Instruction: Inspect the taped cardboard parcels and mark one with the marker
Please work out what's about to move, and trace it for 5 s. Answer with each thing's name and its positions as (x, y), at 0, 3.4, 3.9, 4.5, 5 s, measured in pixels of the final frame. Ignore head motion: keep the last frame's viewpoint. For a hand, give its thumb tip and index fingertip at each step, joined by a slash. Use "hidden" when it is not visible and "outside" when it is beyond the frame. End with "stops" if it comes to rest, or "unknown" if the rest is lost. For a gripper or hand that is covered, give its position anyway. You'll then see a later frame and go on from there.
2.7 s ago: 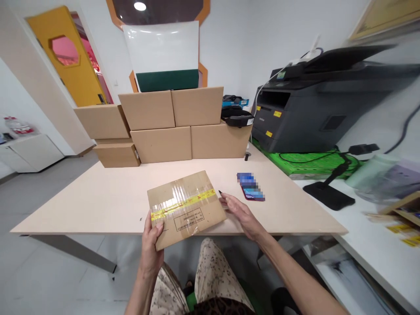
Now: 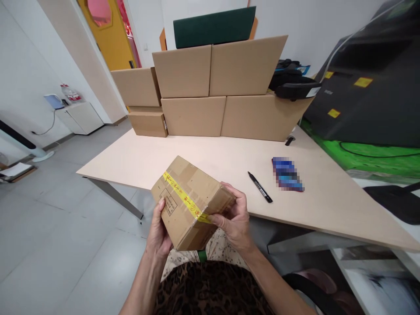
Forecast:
small SF Express cardboard parcel with yellow tape: (192, 203) (226, 218) (240, 239) (278, 263) (272, 203)
left hand: (167, 199)/(175, 197) (185, 227)/(176, 191) (196, 211)/(192, 186) (240, 280)/(244, 198) (233, 216)/(235, 172)

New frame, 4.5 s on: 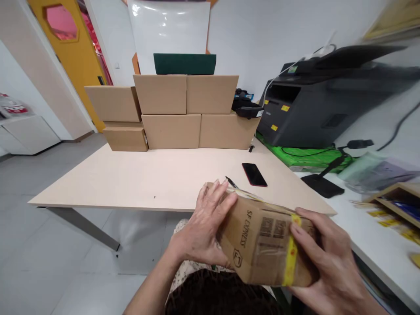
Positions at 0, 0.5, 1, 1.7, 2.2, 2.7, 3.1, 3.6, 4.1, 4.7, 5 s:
small SF Express cardboard parcel with yellow tape: (266, 242) (252, 196) (242, 194) (245, 175) (247, 174) (240, 172) (239, 179) (241, 183) (239, 187) (231, 185) (234, 188)
left hand: (241, 270)/(234, 193) (228, 211)/(221, 176) (228, 191)/(226, 189) (234, 184)/(225, 177) (240, 198)/(221, 174) unknown
right hand: (283, 256)/(295, 229) (278, 236)/(295, 183) (270, 207)/(269, 180) (271, 195)/(269, 181) (274, 185)/(262, 186) (259, 194)/(256, 185) (261, 198)/(255, 186) (262, 195)/(264, 182) (275, 191)/(274, 181) (272, 189)/(267, 177) (277, 188)/(270, 176)

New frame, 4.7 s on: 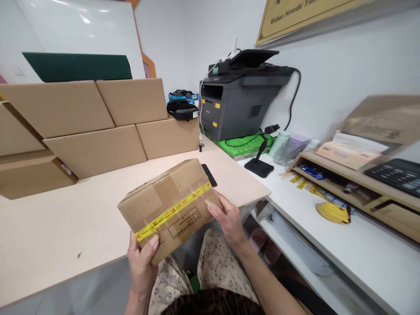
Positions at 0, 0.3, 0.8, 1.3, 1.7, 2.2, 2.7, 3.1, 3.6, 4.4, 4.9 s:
small SF Express cardboard parcel with yellow tape: (171, 210) (173, 213) (194, 222) (193, 232) (196, 233) (210, 247) (210, 244) (210, 222) (190, 216) (173, 210) (173, 205)
left hand: (156, 233)/(148, 221) (159, 238)/(151, 223) (156, 247)/(153, 211) (154, 255)/(144, 206) (138, 265)/(144, 209) (160, 241)/(164, 207) (166, 226)/(177, 207) (162, 225)/(170, 205) (164, 224)/(146, 206) (151, 217)/(132, 213) (153, 214)/(133, 219)
right hand: (209, 202)/(205, 188) (212, 201)/(207, 186) (222, 209)/(217, 183) (225, 231)/(221, 185) (231, 239)/(227, 189) (245, 220)/(231, 188) (243, 206)/(229, 190) (240, 201)/(232, 199) (218, 210)/(216, 200) (210, 204)/(198, 202) (195, 216)/(201, 196)

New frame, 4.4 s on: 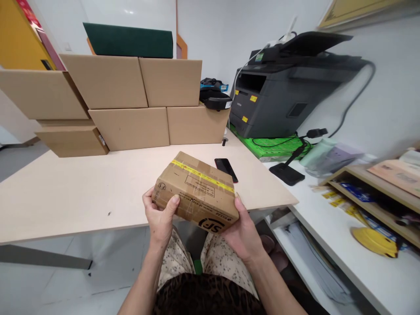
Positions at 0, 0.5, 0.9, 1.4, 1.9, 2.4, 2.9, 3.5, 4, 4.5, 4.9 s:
small SF Express cardboard parcel with yellow tape: (196, 192) (197, 189) (199, 187) (201, 181) (208, 198) (213, 196) (214, 185) (205, 181) (219, 183) (197, 179) (155, 188)
black marker pen: (203, 179) (203, 179) (203, 179) (203, 179) (203, 179) (203, 179) (203, 179) (203, 179) (203, 179) (203, 179) (194, 202)
left hand: (175, 195)/(156, 187) (178, 192)/(158, 193) (185, 200)/(166, 176) (168, 182)/(158, 183) (183, 189)/(175, 172) (185, 192)/(182, 175) (184, 193)/(175, 169) (177, 178)/(169, 163) (192, 206)/(196, 187) (148, 179)/(158, 162) (121, 195)/(127, 189)
right hand: (234, 195)/(219, 191) (218, 203)/(224, 186) (228, 199)/(225, 188) (221, 208)/(241, 169) (238, 198)/(243, 170) (240, 199)/(240, 176) (243, 191)/(236, 180) (233, 192)/(230, 177) (264, 181)/(246, 177) (242, 165)/(228, 164) (191, 185)/(192, 181)

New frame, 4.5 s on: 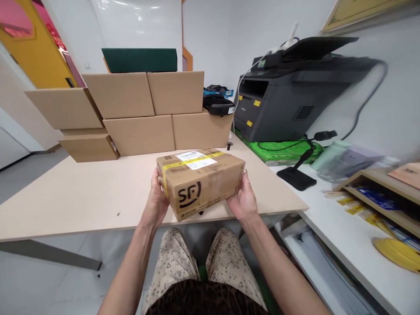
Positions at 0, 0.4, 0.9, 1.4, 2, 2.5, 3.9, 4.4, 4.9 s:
small SF Express cardboard parcel with yellow tape: (200, 182) (160, 191) (163, 197) (187, 193) (188, 199) (188, 220) (176, 236) (193, 242) (187, 237)
black marker pen: (201, 212) (196, 204) (206, 178) (208, 179) stops
left hand: (154, 181)/(164, 165) (130, 196)/(135, 191) (136, 206)/(139, 200) (164, 218)/(150, 200) (172, 230)/(150, 205) (174, 227)/(167, 206) unknown
right hand: (245, 169)/(231, 168) (195, 188)/(196, 184) (204, 175)/(204, 175) (203, 190)/(196, 188) (211, 196)/(201, 196) (205, 213)/(202, 187) (202, 227)/(195, 197) (217, 280)/(224, 203) (216, 255)/(214, 189)

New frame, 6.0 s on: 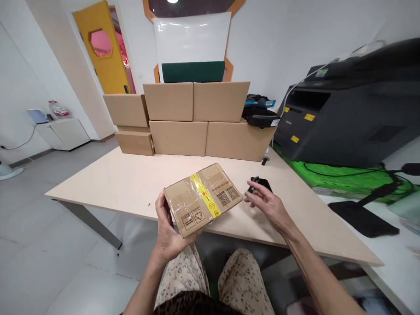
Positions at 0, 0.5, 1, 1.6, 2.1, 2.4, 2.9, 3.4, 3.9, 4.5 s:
small SF Express cardboard parcel with yellow tape: (202, 199) (204, 198) (208, 200) (210, 202) (204, 196) (199, 193) (214, 190) (212, 184) (208, 175) (208, 175)
black marker pen: (252, 187) (346, 216) (294, 247) (275, 238) (289, 200) (283, 202) (292, 201) (302, 201) (312, 201) (294, 186)
left hand: (199, 229)/(164, 190) (201, 226)/(168, 188) (203, 229)/(170, 188) (204, 228)/(172, 189) (200, 224)/(167, 186) (196, 215)/(165, 180) (204, 195)/(188, 166) (200, 188)/(182, 162) (221, 223)/(211, 206) (253, 213)/(251, 201)
right hand: (248, 193)/(245, 184) (352, 207)/(347, 210) (255, 233)/(261, 232) (238, 220)/(235, 226) (272, 194)/(267, 185) (283, 205)/(276, 197) (260, 191)/(269, 185) (257, 190)/(264, 187) (242, 188)/(245, 187) (278, 187)/(282, 183)

